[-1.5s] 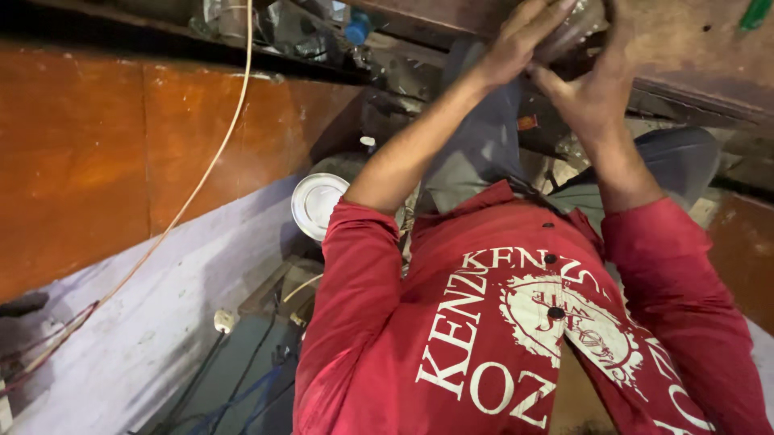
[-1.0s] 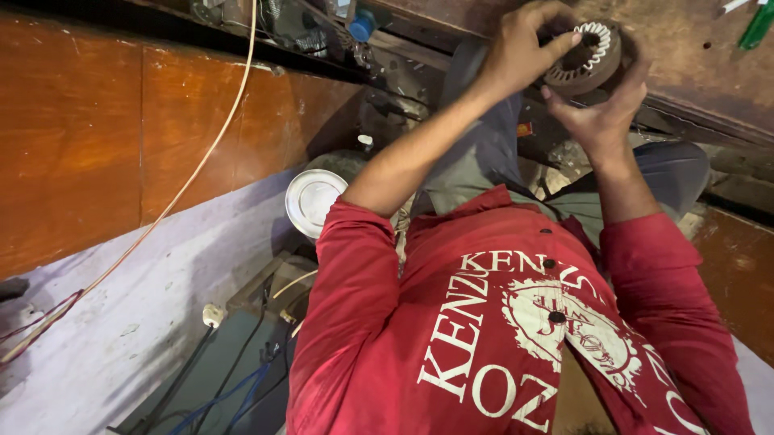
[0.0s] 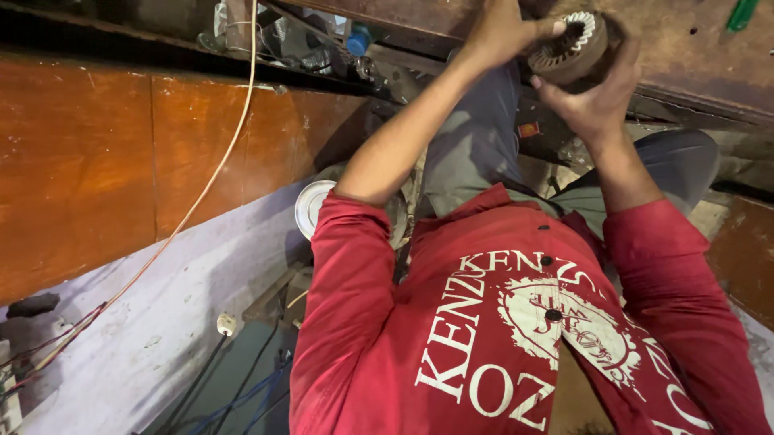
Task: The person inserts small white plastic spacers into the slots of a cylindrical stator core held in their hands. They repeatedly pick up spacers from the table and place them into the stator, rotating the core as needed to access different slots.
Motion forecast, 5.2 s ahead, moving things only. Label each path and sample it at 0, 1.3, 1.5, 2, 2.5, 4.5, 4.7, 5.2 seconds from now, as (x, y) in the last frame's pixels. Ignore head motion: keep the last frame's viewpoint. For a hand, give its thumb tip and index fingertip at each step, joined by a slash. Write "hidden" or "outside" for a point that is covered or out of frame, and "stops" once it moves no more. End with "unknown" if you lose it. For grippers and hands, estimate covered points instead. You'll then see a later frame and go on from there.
cylindrical slotted stator core: (568, 48) (547, 20) (542, 19) (547, 10) (558, 9) hidden (563, 17) (561, 18)
small white plastic spacer: hidden hidden hidden hidden outside (581, 16) (585, 12) (590, 6)
left hand: (562, 23)/(545, 1) outside outside outside outside unknown
right hand: (536, 80)/(605, 17) (574, 17)/(575, 10) (574, 15)/(577, 10) (676, 4)/outside outside (588, 28)/(592, 20) (588, 31)/(594, 14) (585, 20)/(592, 18)

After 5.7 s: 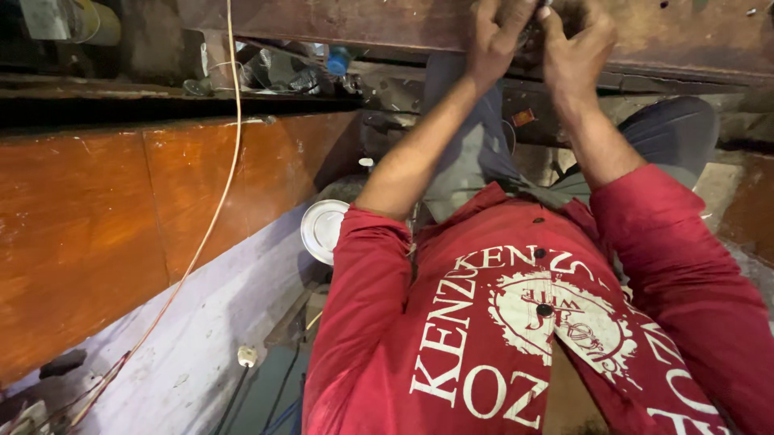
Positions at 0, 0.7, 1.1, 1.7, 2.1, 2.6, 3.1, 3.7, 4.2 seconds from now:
cylindrical slotted stator core: (522, 18) (543, 31) (541, 26) (546, 28) (560, 24) (557, 37) (544, 30) (547, 19) (551, 12)
left hand: (524, 3)/(524, 13) (521, 9)/outside (527, 6)/outside (530, 11)/outside (546, 4)/outside (538, 20)/outside (524, 1)/outside outside (533, 35)/outside
right hand: (545, 8)/(551, 14) (517, 65)/outside (516, 66)/outside (519, 66)/outside (532, 68)/(557, 32) (522, 76)/(582, 12) (510, 70)/outside (515, 57)/outside outside

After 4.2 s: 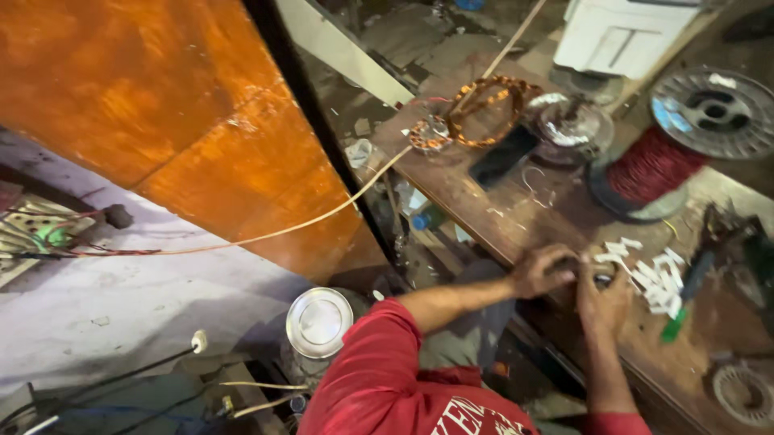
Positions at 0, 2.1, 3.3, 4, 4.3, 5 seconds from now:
cylindrical slotted stator core: (583, 273) (565, 286) (570, 271) (573, 270) (570, 268) (563, 275)
small white plastic spacer: hidden (597, 303) (572, 291) (571, 290) (569, 287) (580, 292)
left hand: (573, 273)/(575, 256) (575, 287)/(579, 274) (578, 264)/(586, 258) (578, 266)/(585, 257) (577, 266)/(587, 256) (571, 279)/(576, 262)
right hand: (582, 261)/(614, 263) (600, 313)/(609, 308) (577, 295)/(580, 290) (572, 301)/(579, 291) (568, 296)/(574, 288) (566, 295)/(561, 300)

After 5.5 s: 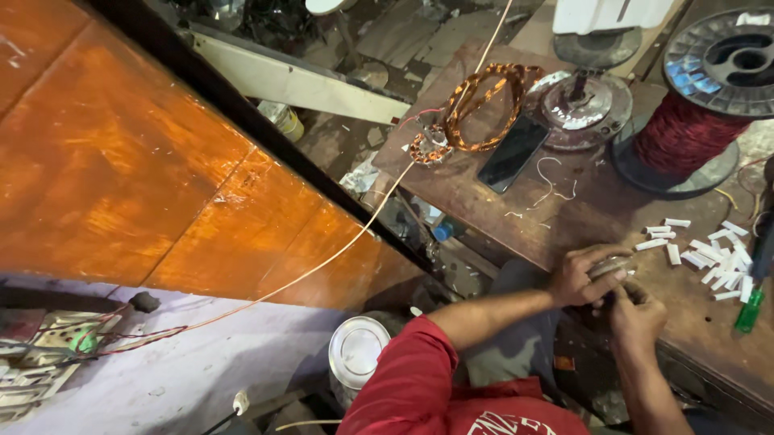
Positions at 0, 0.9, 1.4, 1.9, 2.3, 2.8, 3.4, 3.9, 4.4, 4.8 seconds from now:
cylindrical slotted stator core: (608, 271) (598, 277) (596, 277) (601, 276) (594, 259) (594, 256) (594, 259) (593, 258) (591, 256) (590, 253)
left hand: (620, 269)/(623, 249) (591, 264)/(583, 253) (589, 261)/(582, 255) (594, 260)/(586, 253) (608, 253)/(615, 240) (595, 242)/(606, 236) (598, 245)/(609, 238) (596, 245)/(605, 236) stops
right hand: (616, 277)/(609, 277) (572, 293)/(631, 275) (572, 290)/(630, 275) (575, 289)/(634, 275) (573, 285)/(621, 242) (644, 260)/(654, 250) (649, 252)/(649, 235) (649, 240)/(663, 227) (672, 233)/(680, 229) (682, 252)/(695, 243)

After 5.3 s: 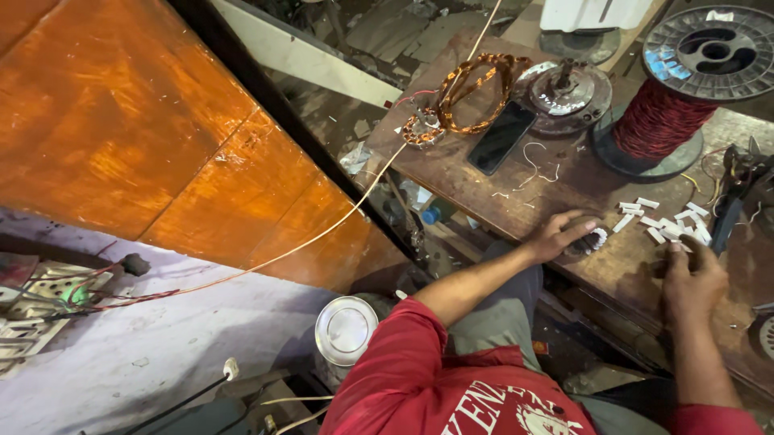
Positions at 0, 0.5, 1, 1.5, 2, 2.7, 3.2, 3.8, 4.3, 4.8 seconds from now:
small white plastic spacer: (678, 245) (658, 244) (595, 252) (593, 256) (592, 260) hidden hidden (600, 246) stops
left hand: (590, 226)/(600, 218) (594, 223)/(602, 217) (584, 227)/(595, 223) (584, 225)/(592, 223) (587, 227)/(598, 221) (588, 232)/(599, 226) (588, 230)/(599, 225) (593, 241)/(598, 222) (594, 245)/(596, 223) (599, 249)/(600, 228)
right hand: (672, 246)/(677, 243) (658, 245)/(662, 241) (599, 262)/(602, 254) (592, 254)/(600, 251) (594, 268)/(598, 253) (590, 269)/(590, 257) (591, 265)/(593, 255) (597, 256)/(599, 255) stops

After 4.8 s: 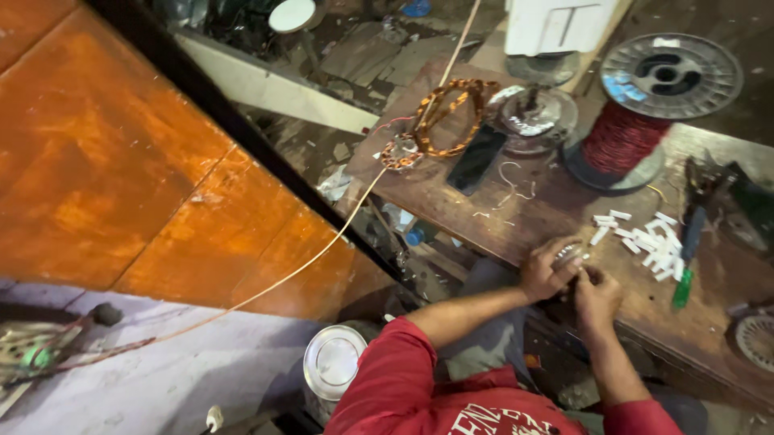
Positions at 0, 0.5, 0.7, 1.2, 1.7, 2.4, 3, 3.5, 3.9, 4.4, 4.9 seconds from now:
cylindrical slotted stator core: (568, 259) (568, 272) (571, 271) (569, 274) (568, 277) (563, 278) (562, 279) (572, 262) (555, 247) (553, 248) (549, 247)
small white plastic spacer: hidden hidden (625, 229) (625, 229) (625, 229) (625, 229) (625, 229) (625, 229) (625, 229) (604, 229) (584, 247)
left hand: (578, 259)/(577, 237) (555, 249)/(564, 237) (555, 258)/(560, 248) (568, 260)/(564, 246) (561, 264)/(554, 256) (558, 264)/(555, 257) (557, 264)/(555, 259) (574, 250)/(567, 230) (561, 230)/(571, 232) (556, 231)/(564, 231) (552, 231)/(560, 230)
right hand: (579, 265)/(584, 263) (545, 282)/(594, 251) (550, 283)/(597, 257) (547, 284)/(597, 258) (547, 288)/(596, 262) (545, 292)/(589, 264) (543, 295)/(586, 265) (549, 279)/(607, 240) (606, 249)/(615, 234) (588, 236)/(606, 220) (587, 256)/(592, 255)

